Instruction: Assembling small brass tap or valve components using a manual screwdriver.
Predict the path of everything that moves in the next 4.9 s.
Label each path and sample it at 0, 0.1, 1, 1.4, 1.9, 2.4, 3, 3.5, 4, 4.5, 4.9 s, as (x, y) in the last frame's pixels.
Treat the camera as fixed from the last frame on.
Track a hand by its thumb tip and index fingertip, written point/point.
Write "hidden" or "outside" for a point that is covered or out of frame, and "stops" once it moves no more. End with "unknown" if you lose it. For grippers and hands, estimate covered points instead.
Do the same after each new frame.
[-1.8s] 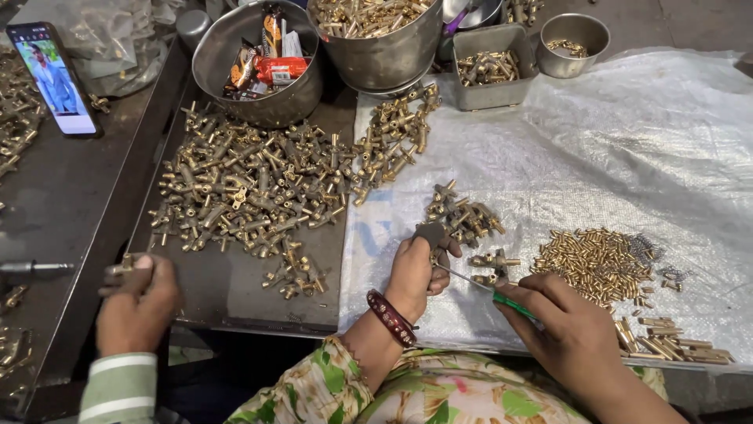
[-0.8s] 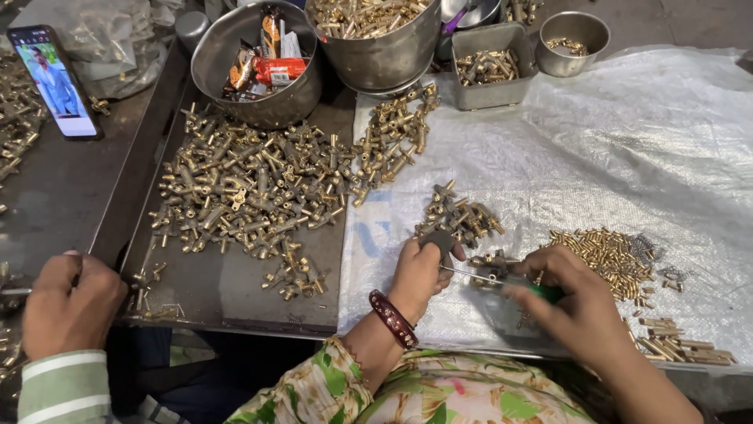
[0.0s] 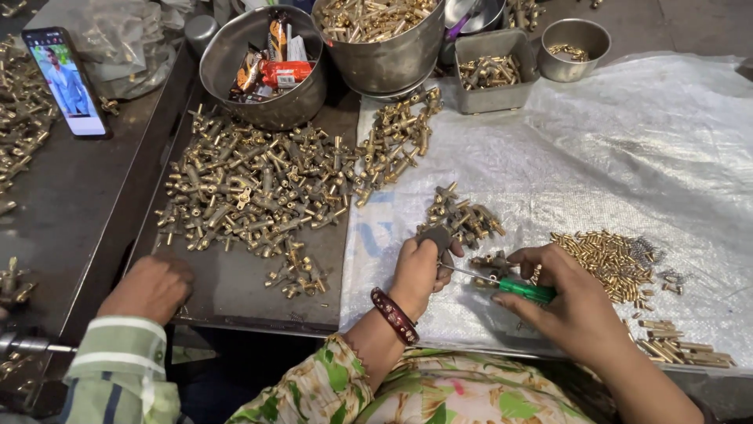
right hand: (501, 302)/(515, 265) (504, 299)/(517, 278) (505, 300)/(514, 265) (510, 298)/(519, 278) (507, 305)/(515, 285) (508, 303)/(519, 265) (508, 302)/(516, 280) stops

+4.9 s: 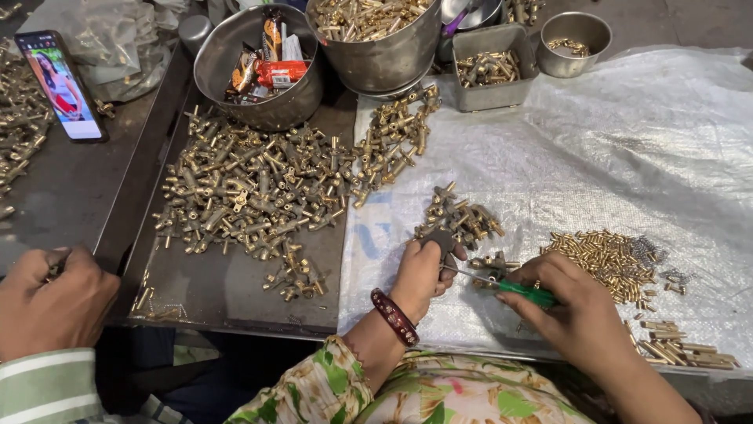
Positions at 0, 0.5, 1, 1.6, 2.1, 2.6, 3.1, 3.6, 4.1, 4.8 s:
green-handled screwdriver: (500, 285) (500, 284) (500, 282) (540, 268) (535, 270) (541, 269) (527, 279) (517, 293) (509, 296) (510, 290)
flat dark metal key plate: (438, 241) (437, 240) (439, 241) (389, 222) (318, 235) (248, 248) (462, 240) (440, 234) stops
brass valve body: (442, 264) (443, 264) (443, 265) (464, 271) (464, 271) (464, 271) hidden hidden hidden hidden
brass valve body: hidden hidden hidden hidden (264, 265) (275, 241) (461, 263) (445, 262) stops
left hand: (441, 244)/(459, 257) (440, 245)/(459, 255) (441, 243)/(460, 257) (394, 239)/(398, 202) (274, 296)/(267, 267) (258, 279)/(268, 234) (466, 235)/(479, 250) (446, 228)/(469, 262) (448, 235)/(466, 256) (448, 232)/(466, 254)
right hand: (508, 302)/(516, 281) (506, 302)/(516, 278) (507, 296)/(518, 280) (558, 275)/(557, 268) (549, 277)/(547, 269) (555, 282)/(554, 269) (537, 298)/(542, 274) (526, 312)/(532, 291) (519, 312)/(519, 292) (519, 304)/(522, 287)

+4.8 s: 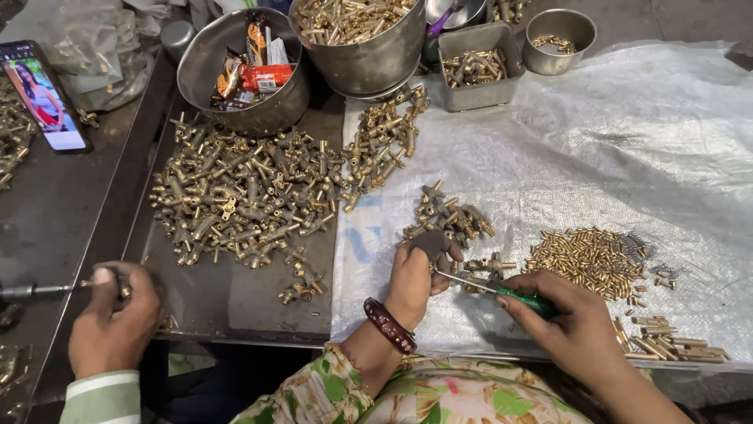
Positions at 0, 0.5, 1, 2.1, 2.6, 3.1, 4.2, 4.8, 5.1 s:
left hand: (436, 236)/(454, 258) (435, 239)/(454, 258) (438, 242)/(457, 258) (442, 245)/(459, 262) (442, 249)/(462, 264) stops

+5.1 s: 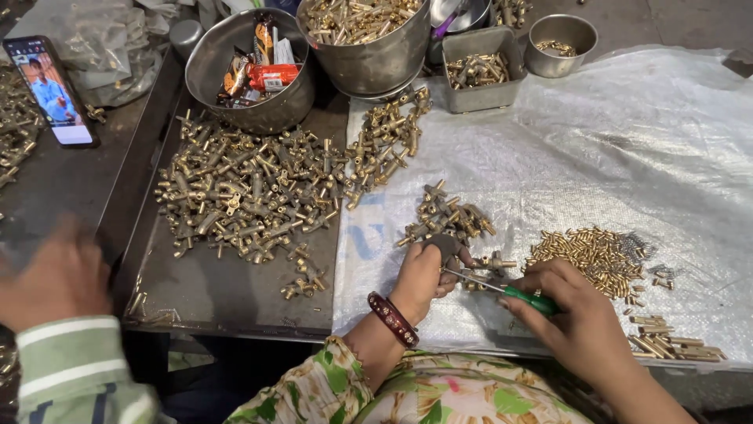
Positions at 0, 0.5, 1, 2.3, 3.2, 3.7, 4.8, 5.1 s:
green-handled screwdriver: (506, 291) (506, 292) (503, 290) (505, 292) (508, 287) (502, 289) (542, 270) (556, 260)
flat dark metal key plate: (440, 246) (440, 246) (440, 243) (441, 249) (442, 246) (437, 244) (443, 226) (445, 221)
brass valve body: (445, 269) (445, 268) (444, 267) (446, 271) (447, 269) (441, 266) (445, 249) hidden
brass valve body: hidden hidden hidden hidden hidden hidden (304, 257) (447, 248)
left hand: (443, 249)/(465, 262) (446, 245)/(466, 263) (441, 246)/(462, 259) (447, 247)/(465, 265) (448, 244)/(466, 263) (440, 244)/(461, 258) (314, 270)/(331, 246) (449, 217)/(461, 217)
right hand: (511, 308)/(521, 290) (510, 310)/(522, 288) (508, 307)/(520, 285) (511, 310)/(522, 287) (510, 303)/(521, 285) (505, 306)/(509, 284) (553, 286)/(547, 273) (565, 279)/(564, 255)

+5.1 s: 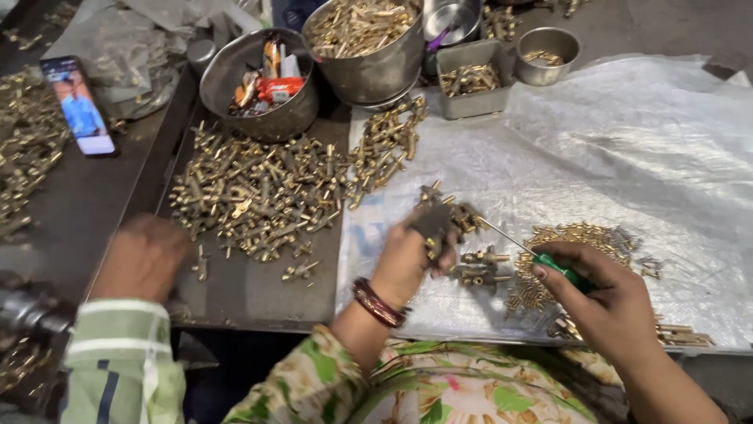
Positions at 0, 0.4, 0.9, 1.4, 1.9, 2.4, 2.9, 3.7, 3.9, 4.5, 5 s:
green-handled screwdriver: (537, 257) (500, 288) (531, 271) (540, 258) (535, 266) (539, 270) (497, 292) stops
flat dark metal key plate: (431, 220) (436, 242) (444, 240) (385, 246) (321, 252) (445, 241) (434, 240) (435, 251) stops
brass valve body: (433, 246) (438, 269) (444, 268) (448, 269) (448, 269) hidden hidden hidden hidden hidden hidden
brass valve body: (299, 272) (299, 272) (299, 272) (291, 274) (297, 259) (439, 266) (438, 263) (440, 271) stops
left hand: (434, 217)/(446, 216) (444, 235)/(460, 263) (445, 242)/(458, 232) (290, 301)/(290, 283) (282, 246)/(303, 222) (449, 240)/(460, 243) (443, 236)/(457, 264) (442, 253)/(457, 266) stops
right hand: (545, 274)/(544, 251) (504, 303)/(504, 283) (533, 283)/(537, 262) (548, 271)/(553, 250) (546, 282)/(548, 260) (550, 289)/(551, 264) (504, 310)/(503, 285) (499, 310)/(504, 288) (504, 315)/(507, 294) (506, 311)/(519, 291) (504, 310)/(517, 294)

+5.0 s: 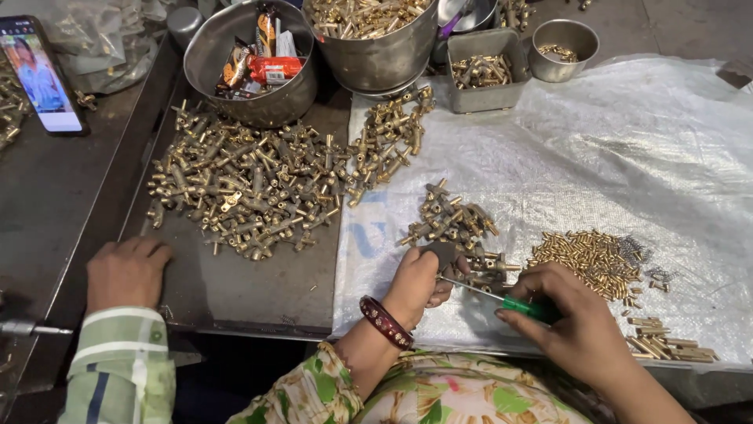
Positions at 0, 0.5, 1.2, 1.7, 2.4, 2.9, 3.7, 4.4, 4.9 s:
right hand: (507, 317)/(520, 300) (512, 310)/(521, 285) (502, 309)/(515, 296) (507, 312)/(518, 295) (504, 314)/(517, 295) (504, 313)/(518, 293) (503, 311)/(512, 285) stops

